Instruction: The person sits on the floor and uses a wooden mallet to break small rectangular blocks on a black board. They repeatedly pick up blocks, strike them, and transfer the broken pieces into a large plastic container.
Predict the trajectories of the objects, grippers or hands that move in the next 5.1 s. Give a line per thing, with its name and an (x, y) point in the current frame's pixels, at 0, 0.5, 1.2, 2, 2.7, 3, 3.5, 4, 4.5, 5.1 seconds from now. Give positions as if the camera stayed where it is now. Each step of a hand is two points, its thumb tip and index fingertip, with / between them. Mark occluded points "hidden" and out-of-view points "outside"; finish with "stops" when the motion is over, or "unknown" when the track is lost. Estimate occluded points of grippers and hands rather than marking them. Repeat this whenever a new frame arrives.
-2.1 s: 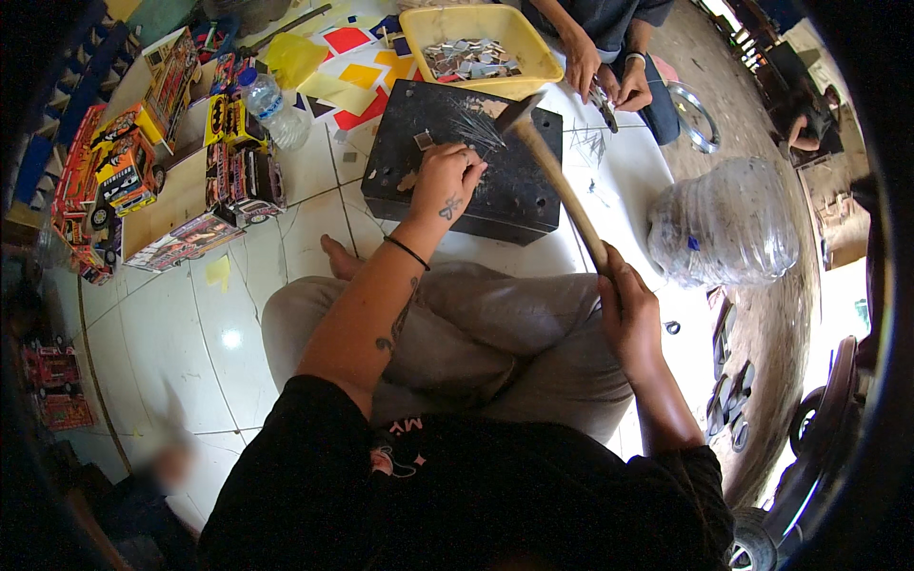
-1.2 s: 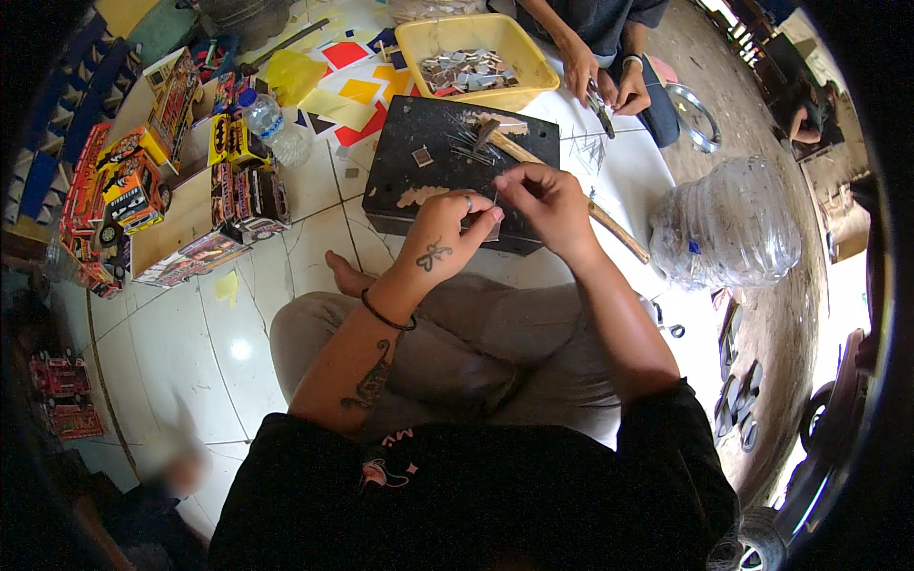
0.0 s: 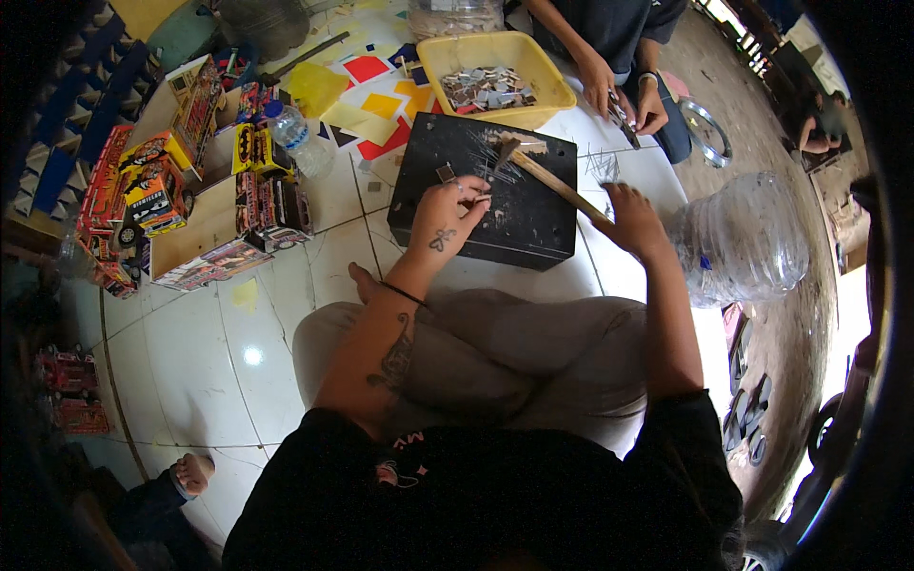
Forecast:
wooden-handled hammer: (567, 193) (565, 201) (550, 216) (546, 234) (589, 212) (589, 212) (589, 212) (589, 212) (589, 212) (577, 197)
small square wooden block: (446, 173) (446, 173) (446, 173) (446, 173) (446, 173) (445, 176) (482, 196) (481, 196) (481, 197) (473, 198)
left hand: (486, 205)/(486, 195) (474, 187)/(469, 186) (478, 195)/(471, 198) (478, 198)/(471, 195) (462, 118)/(446, 107) (445, 184)/(438, 172) (483, 202)/(481, 196) (486, 203)/(481, 192) (486, 202)/(480, 192) (487, 194)/(484, 192)
right hand: (596, 220)/(602, 189) (608, 275)/(603, 239) (598, 321)/(592, 270) (595, 310)/(590, 266) (540, 187)/(540, 167) (503, 170)/(509, 166) (526, 177)/(524, 175) (496, 189)/(500, 188) (495, 189)/(498, 187) (573, 210)/(574, 178)

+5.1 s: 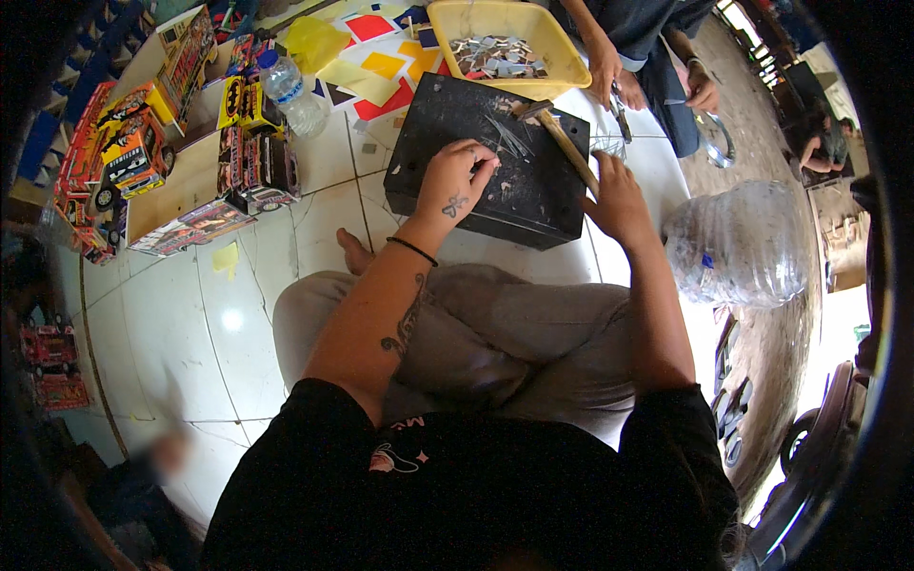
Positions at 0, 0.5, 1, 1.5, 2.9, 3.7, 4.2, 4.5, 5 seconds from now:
wooden-handled hammer: (588, 177) (580, 198) (570, 202) (582, 194) (543, 215) (543, 215) (532, 213) (543, 213) (569, 196)
small square wooden block: (480, 166) hidden hidden hidden hidden hidden hidden hidden (464, 156)
left hand: (493, 163)/(490, 161) (492, 165)/(489, 164) (493, 167)/(489, 167) (493, 167)/(489, 166) (468, 184)/(460, 178) (458, 173)/(459, 163) (455, 172)/(460, 162) (457, 170)/(459, 159) (477, 155)/(471, 151)
right hand: (582, 190)/(586, 157) (621, 268)/(622, 236) (614, 287)/(613, 250) (611, 285)/(615, 248) (572, 288)/(569, 244) (571, 286)/(569, 242) (566, 288)/(566, 241) (566, 288)/(567, 245) (586, 283)/(592, 236)

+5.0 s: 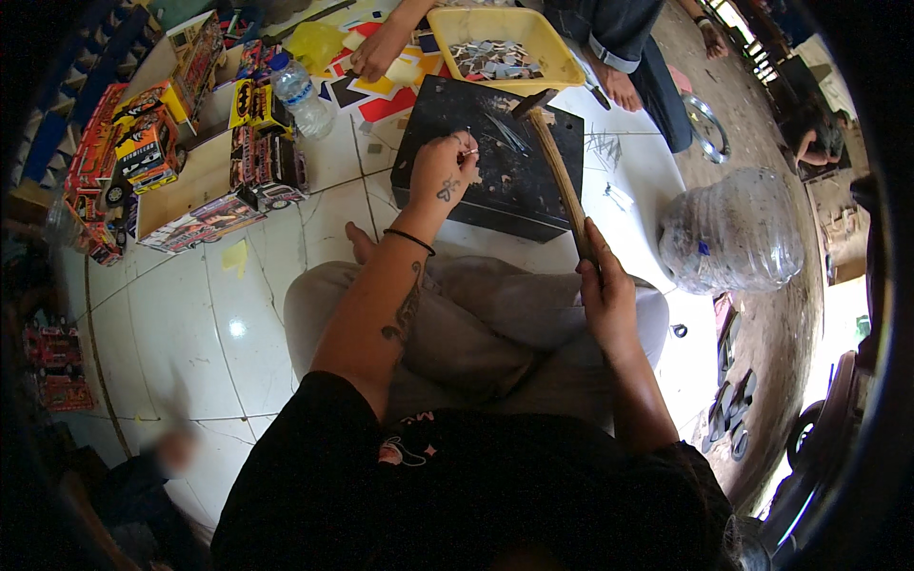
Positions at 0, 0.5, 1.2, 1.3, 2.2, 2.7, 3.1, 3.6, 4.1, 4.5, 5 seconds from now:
wooden-handled hammer: (566, 186) (546, 192) (541, 204) (552, 188) (572, 175) (572, 175) (574, 172) (522, 184) (503, 190) (575, 200) (527, 239)
left hand: (478, 150)/(472, 147) (481, 151)/(474, 154) (479, 155)/(473, 152) (479, 155)/(474, 153) (492, 42)/(489, 48) (573, 260)/(614, 254) (603, 243)/(613, 241) (511, 275)/(528, 267) (494, 303)/(508, 298) (562, 289)/(572, 286) (518, 357)/(506, 346)
right hand: (585, 267)/(589, 222) (581, 274)/(580, 224) (578, 272)/(578, 226) (576, 275)/(576, 229) (622, 211)/(649, 180) (753, 236)/(774, 233) (749, 231)/(768, 239) (750, 229)/(769, 238) (749, 229)/(770, 237) (750, 229)/(771, 236) (748, 229)/(780, 229)

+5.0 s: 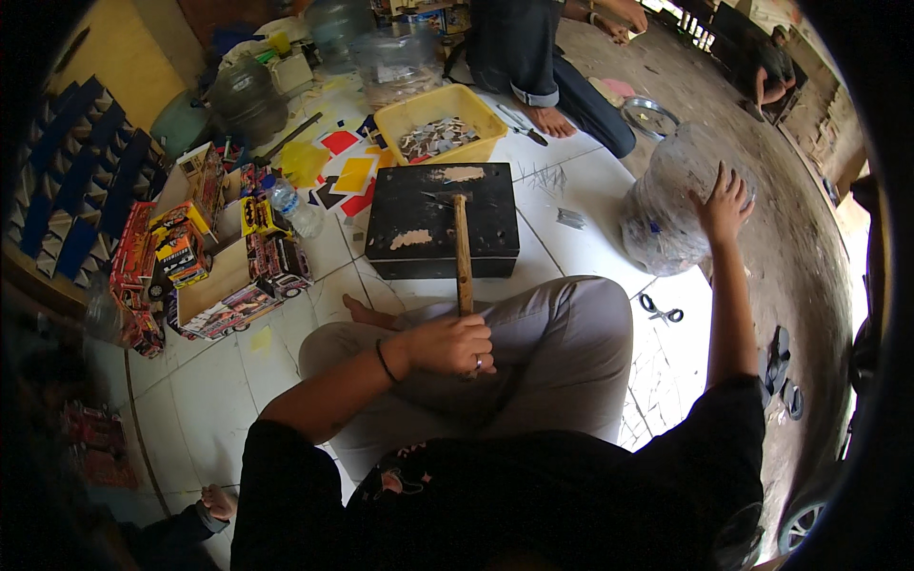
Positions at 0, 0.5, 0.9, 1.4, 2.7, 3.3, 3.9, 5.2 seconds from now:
wooden-handled hammer: (464, 271) (514, 211) (530, 214) (500, 224) (457, 223) stops
large clear plastic container: (683, 200) (685, 197) (685, 197) (685, 197) (694, 238) (689, 307) (694, 308) (691, 316)
left hand: (489, 370)/(475, 361) (504, 319)/(533, 307) (498, 211)/(485, 179) (441, 229)/(429, 194) (464, 298)/(461, 251) (624, 354)/(623, 345) (646, 348)/(639, 344) (641, 364)/(642, 350)
right hand: (688, 190)/(719, 171) (513, 227)/(507, 217) (532, 233)/(530, 217) (500, 242)/(505, 225) (656, 298)/(671, 293) (683, 331)/(688, 313) (691, 259)/(698, 246) (667, 310)/(679, 300)

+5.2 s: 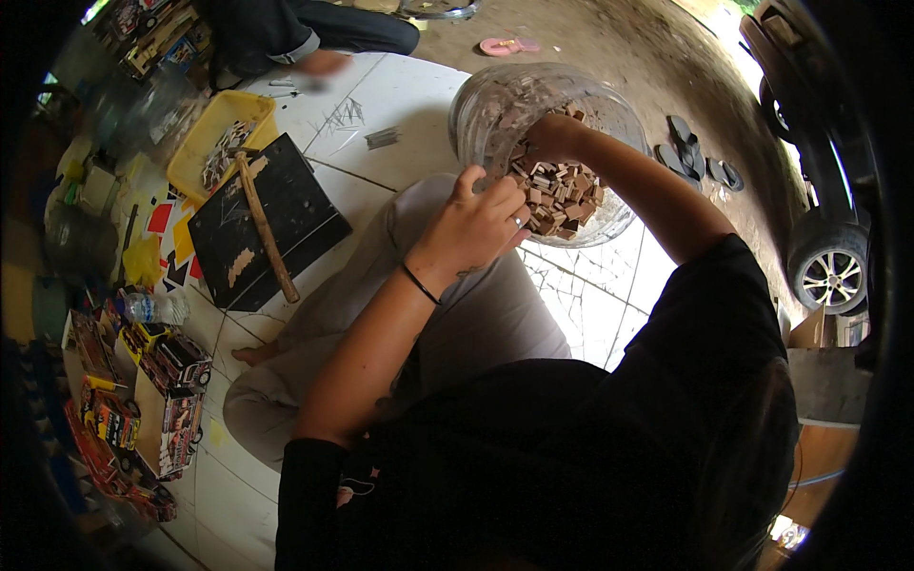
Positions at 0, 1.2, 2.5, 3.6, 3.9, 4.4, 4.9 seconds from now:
large clear plastic container: (547, 154) (541, 142) (523, 121) (543, 132) stops
left hand: (521, 235)/(511, 222) (516, 216)/(505, 204) (509, 203)/(504, 192) (493, 217)/(487, 199) stops
right hand: (527, 162)/(535, 145) (538, 115)/(544, 114) (495, 123)/(496, 109) (468, 134)/(469, 118) (491, 135)/(484, 119) (493, 154)/(496, 133) (466, 121)/(477, 120)

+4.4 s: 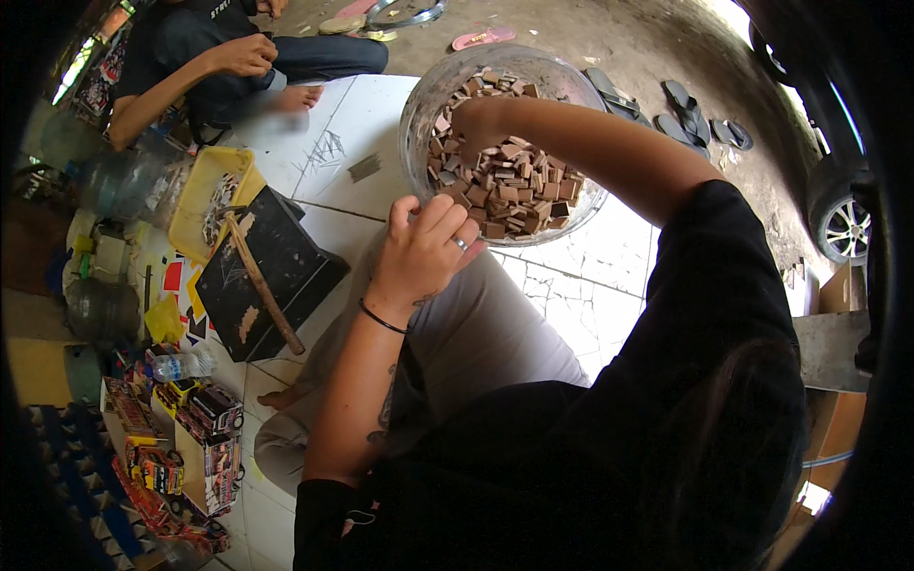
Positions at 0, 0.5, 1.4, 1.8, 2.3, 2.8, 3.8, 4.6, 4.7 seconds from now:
large clear plastic container: (504, 146) (504, 145) (505, 144) (506, 144) (506, 144) (507, 144) (506, 142) (471, 141) (470, 139)
handful of small wooden blocks: hidden hidden hidden hidden hidden hidden (463, 122) (253, 282) (257, 282)
right hand: (471, 171)/(472, 145) (436, 141)/(449, 136) (431, 118)/(437, 122) (449, 182)/(438, 158) (451, 184)/(440, 167) (447, 152)/(457, 150) (445, 121)/(450, 126) (240, 299)/(254, 282) (240, 299)/(254, 281)

